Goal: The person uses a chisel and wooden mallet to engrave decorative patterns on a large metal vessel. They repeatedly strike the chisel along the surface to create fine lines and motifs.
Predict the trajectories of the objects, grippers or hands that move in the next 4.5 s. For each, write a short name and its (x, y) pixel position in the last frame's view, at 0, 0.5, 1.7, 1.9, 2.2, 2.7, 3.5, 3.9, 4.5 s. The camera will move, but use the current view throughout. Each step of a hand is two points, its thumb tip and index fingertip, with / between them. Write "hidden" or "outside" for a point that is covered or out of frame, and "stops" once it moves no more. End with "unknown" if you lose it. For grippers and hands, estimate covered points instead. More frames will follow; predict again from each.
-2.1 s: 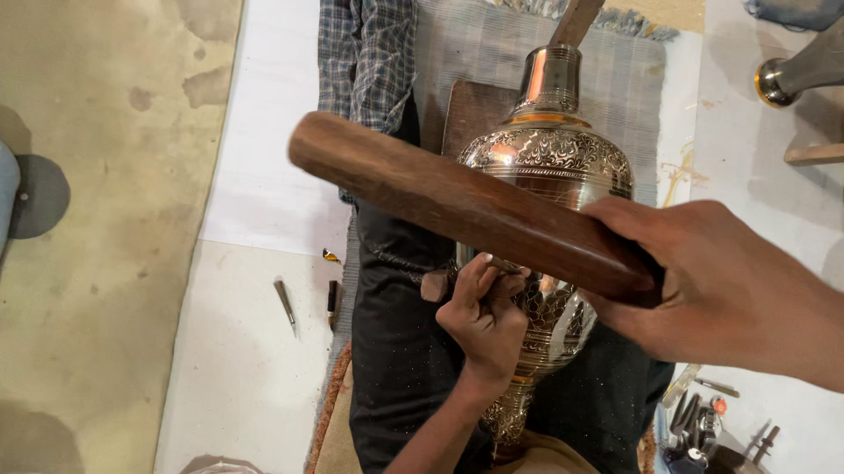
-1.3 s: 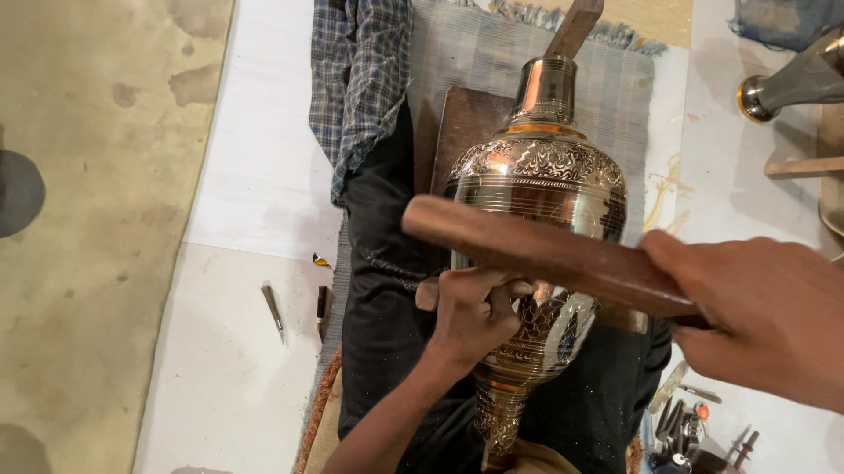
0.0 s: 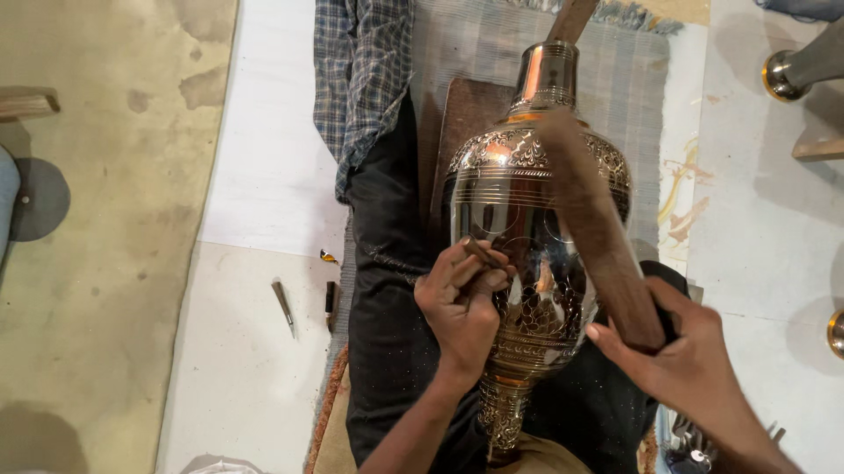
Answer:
dark wooden mallet stick: (600, 234) (493, 229) (592, 378) (572, 377) (570, 403) (591, 406) (551, 406) (571, 355) (556, 345)
small metal chisel: (485, 255) (488, 267) (390, 155) hidden hidden hidden hidden (423, 143) (443, 144)
large engraved metal vase: (534, 237) (534, 237) (494, 242) (497, 244) (493, 258) (509, 254) (490, 272) (489, 265) (483, 267)
left hand: (495, 268)/(494, 246) (484, 261)/(499, 264) (389, 160)/(403, 156) (425, 160)/(442, 161) (421, 164)/(440, 169) (421, 159)/(445, 161) (418, 169)/(440, 180) (427, 141)/(449, 171) (443, 136)/(459, 146)
right hand: (594, 335)/(615, 315) (627, 259)/(605, 225) (546, 402)/(544, 385) (516, 395)/(517, 384) (521, 400)/(510, 381) (562, 395)/(545, 390) (505, 426)/(502, 412) (535, 367)/(531, 358) (515, 355)/(504, 334)

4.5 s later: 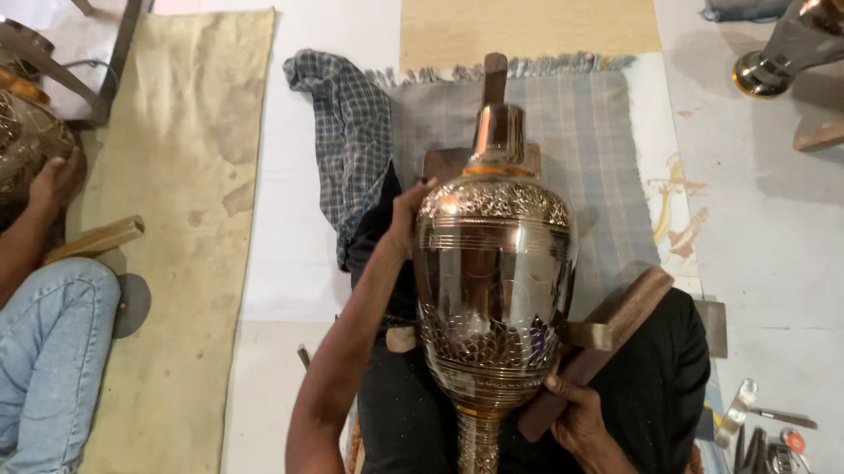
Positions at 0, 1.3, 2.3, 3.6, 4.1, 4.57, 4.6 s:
dark wooden mallet stick: (596, 353) (614, 343) (452, 269) (648, 429) (522, 278) (609, 256) (623, 273)
small metal chisel: (430, 184) (478, 288) hidden (555, 341) (499, 307) (483, 282) (497, 283)
left hand: (425, 179)/(447, 181) (480, 298)/(473, 270) (467, 317)/(472, 298) (523, 308)/(576, 331) (484, 308)/(509, 284) (490, 292)/(488, 275) (499, 289)/(499, 269)
right hand: (550, 370)/(542, 350) (587, 413)/(606, 388) (617, 327)/(586, 258) (593, 439)/(614, 428) (649, 354)/(642, 323) (580, 365)/(593, 353) (577, 375)/(590, 364)

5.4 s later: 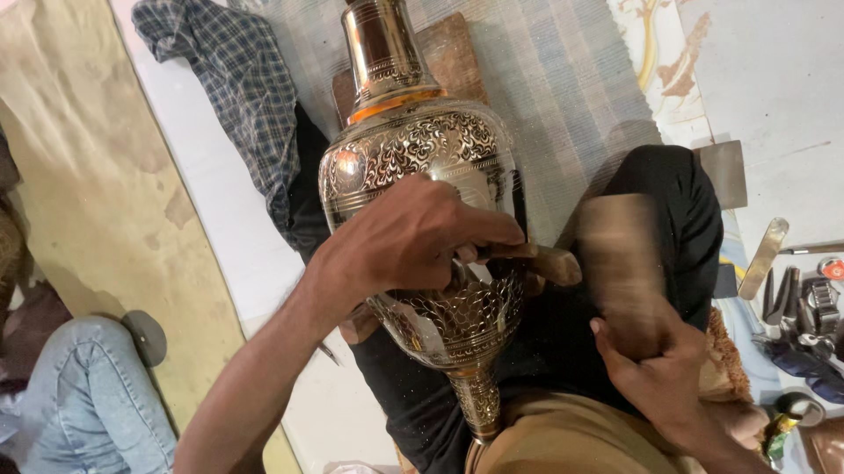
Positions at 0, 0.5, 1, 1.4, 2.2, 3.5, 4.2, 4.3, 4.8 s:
dark wooden mallet stick: (625, 274) (571, 234) (489, 227) (423, 236) (404, 279) (613, 293) (595, 276) (646, 284) (539, 253)
small metal chisel: (508, 252) (481, 242) (438, 264) hidden hidden (511, 289) (491, 275) (497, 281) (438, 279)
left hand: (448, 237)/(514, 236) (439, 255)/(495, 224) (415, 272)/(444, 237) (417, 285)/(422, 260) (404, 297)/(410, 290) (447, 289)/(518, 283) (434, 266)/(497, 258) (441, 270)/(500, 261) (425, 286)/(459, 258)
right hand: (601, 327)/(620, 307) (626, 315)/(635, 284) (631, 273)/(617, 241) (599, 274)/(590, 228) (530, 278)/(471, 205) (593, 339)/(610, 309) (583, 342)/(609, 333) (589, 338)/(603, 325) (624, 315)/(626, 282)

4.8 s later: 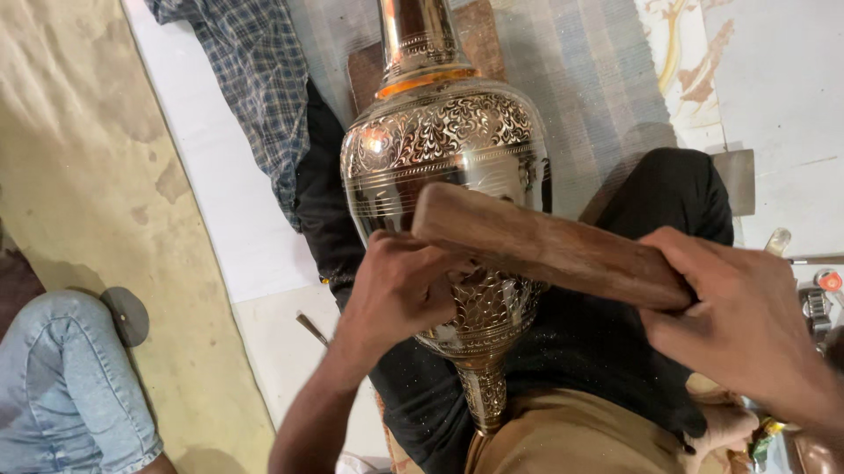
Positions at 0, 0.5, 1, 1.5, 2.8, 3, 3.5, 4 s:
dark wooden mallet stick: (554, 248) (450, 250) (341, 321) (412, 182) (447, 228) (479, 214) (771, 181) (583, 285)
small metal chisel: (459, 267) (432, 268) (406, 269) (380, 270) (459, 258) (472, 256) (519, 253) (531, 267)
left hand: (444, 273)/(482, 247) (427, 284)/(439, 266) (446, 277)/(428, 267) (408, 275)/(386, 270) (443, 266)/(457, 233) (451, 264)/(476, 229) (462, 261)/(526, 237) (493, 257)/(552, 256)
right hand: (637, 311)/(641, 279) (626, 276)/(608, 223) (564, 280)/(557, 235) (551, 261)/(548, 223) (612, 265)/(584, 202) (611, 263)/(587, 218) (609, 294)/(625, 280) (572, 340)/(593, 330)

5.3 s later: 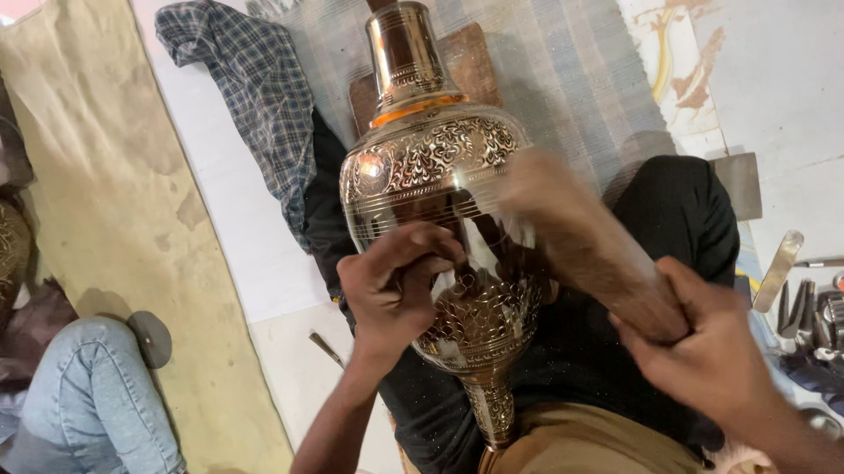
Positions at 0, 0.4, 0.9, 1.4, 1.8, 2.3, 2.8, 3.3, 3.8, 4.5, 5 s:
dark wooden mallet stick: (596, 248) (611, 292) (601, 276) (556, 181) (424, 251) (360, 288) (330, 292) (430, 249) (616, 261) (638, 228) (606, 245)
small metal chisel: (446, 255) (493, 257) (501, 276) (461, 246) (417, 293) hidden hidden hidden (461, 238) (492, 233) (494, 245)
left hand: (435, 259)/(450, 235) (437, 275)/(490, 243) (452, 265)/(515, 255) (436, 291)/(449, 260) (418, 281)/(407, 256) (414, 285)/(397, 268) (411, 293)/(391, 269) (420, 279)/(424, 270) (435, 267)/(456, 222) (459, 238)/(507, 216) (465, 246)/(510, 238)
right hand: (618, 330)/(626, 296) (595, 372)/(607, 333) (603, 335)/(619, 309) (640, 287)/(627, 247) (577, 275)/(572, 221) (530, 285)/(512, 238) (502, 284)/(473, 233) (599, 260)/(583, 218) (590, 346)/(606, 296) (606, 307)/(625, 241) (605, 306)/(608, 259)

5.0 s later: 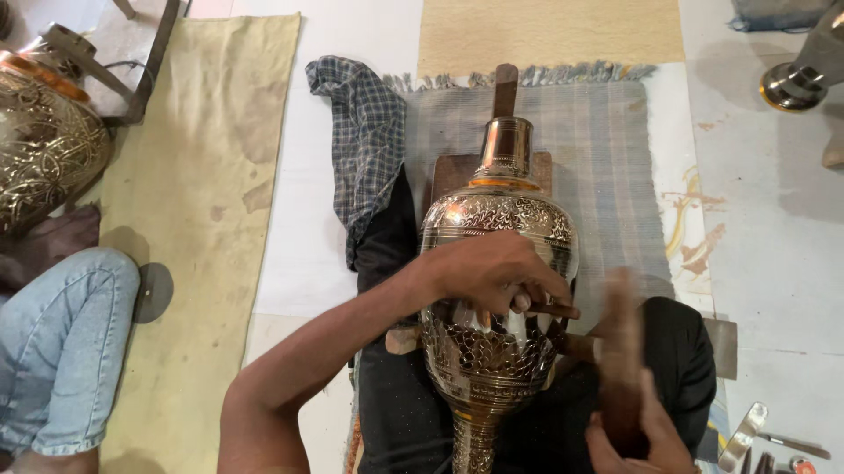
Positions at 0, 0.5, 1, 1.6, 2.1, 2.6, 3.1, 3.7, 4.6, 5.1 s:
dark wooden mallet stick: (622, 362) (616, 320) (525, 255) (604, 257) (598, 282) (667, 307) (631, 374) (589, 375) (602, 376) (590, 378)
small metal chisel: (551, 309) (526, 288) (490, 284) (520, 283) (530, 284) (543, 289) (567, 446) (561, 456) (553, 470) (548, 269)
left hand: (524, 302)/(569, 307) (501, 296)/(542, 280) (482, 295)/(493, 273) (496, 288)/(524, 261) (502, 295)/(543, 271) (508, 295)/(549, 282) (561, 431)/(580, 434) outside outside/(577, 468) (519, 266)/(567, 253)
right hand: (605, 418)/(621, 375) (647, 386)/(666, 314) (637, 300)/(546, 230) (625, 332)/(626, 256) (647, 343)/(645, 271) (662, 376)/(691, 305) (578, 429)/(600, 369) (552, 436)/(567, 389) (563, 447)/(568, 397) (561, 430)/(575, 403)

